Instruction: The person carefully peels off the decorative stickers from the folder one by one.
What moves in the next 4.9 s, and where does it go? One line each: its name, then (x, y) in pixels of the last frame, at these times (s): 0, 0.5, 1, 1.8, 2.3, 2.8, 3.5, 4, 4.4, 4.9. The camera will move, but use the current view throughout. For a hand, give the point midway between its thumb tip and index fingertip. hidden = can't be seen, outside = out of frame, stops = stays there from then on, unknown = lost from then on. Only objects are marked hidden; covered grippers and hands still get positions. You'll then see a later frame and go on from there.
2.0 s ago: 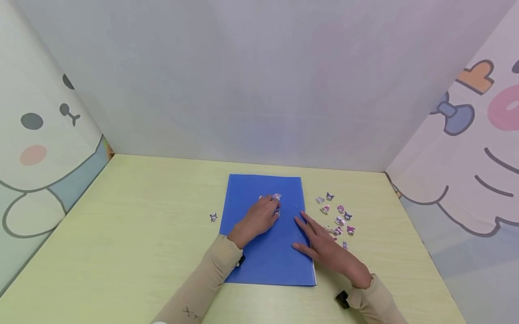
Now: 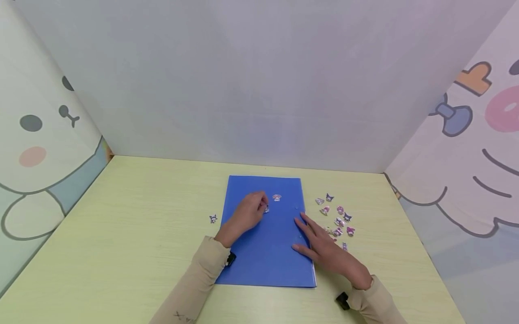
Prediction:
dark purple cartoon sticker: (267, 210) (254, 205) (241, 203) (218, 203) (213, 205) stops
left hand: (266, 207) (253, 202) (240, 200) (215, 199) (209, 202) (211, 201) (232, 197) (251, 201) (260, 202) (261, 202)

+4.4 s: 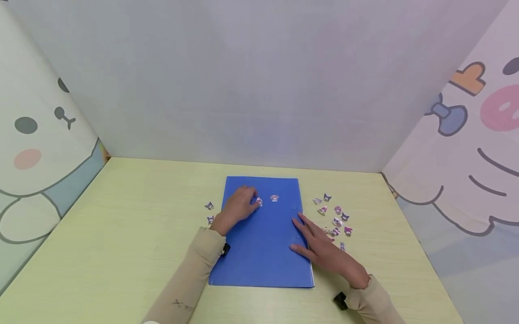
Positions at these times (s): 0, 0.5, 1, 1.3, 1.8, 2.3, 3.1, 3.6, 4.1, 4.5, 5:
pink and purple cartoon sticker: (259, 202) (260, 203) (261, 203) (260, 203) (256, 201) (245, 200) (224, 202) (210, 206) (201, 210) (201, 212) hidden
left hand: (257, 203) (259, 203) (259, 201) (259, 201) (254, 200) (243, 199) (220, 199) (206, 204) (197, 212) (195, 210) (203, 203)

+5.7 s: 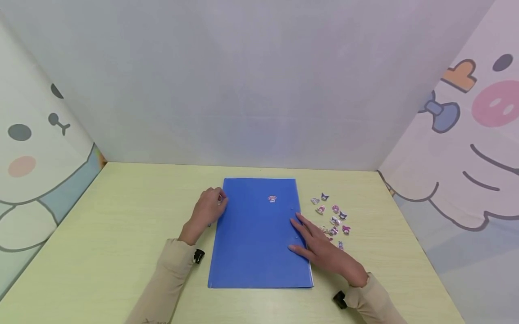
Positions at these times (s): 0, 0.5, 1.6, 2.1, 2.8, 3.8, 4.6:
pale pink cartoon sticker: (272, 199) (272, 199) (272, 199) (272, 199) (273, 199) (268, 201) (257, 206)
left hand: (224, 201) (240, 200) (272, 202) (273, 202) (272, 200) (269, 201) (256, 204)

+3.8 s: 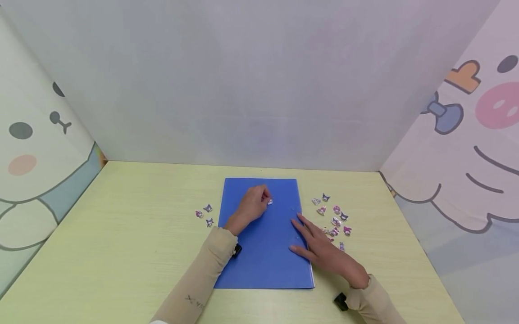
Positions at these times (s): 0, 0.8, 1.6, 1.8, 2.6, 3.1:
pale pink cartoon sticker: (269, 202) (258, 206) (240, 207) (234, 209) (209, 214) (200, 216)
left hand: (270, 201) (257, 205) (237, 206) (232, 208) (205, 211) (195, 218)

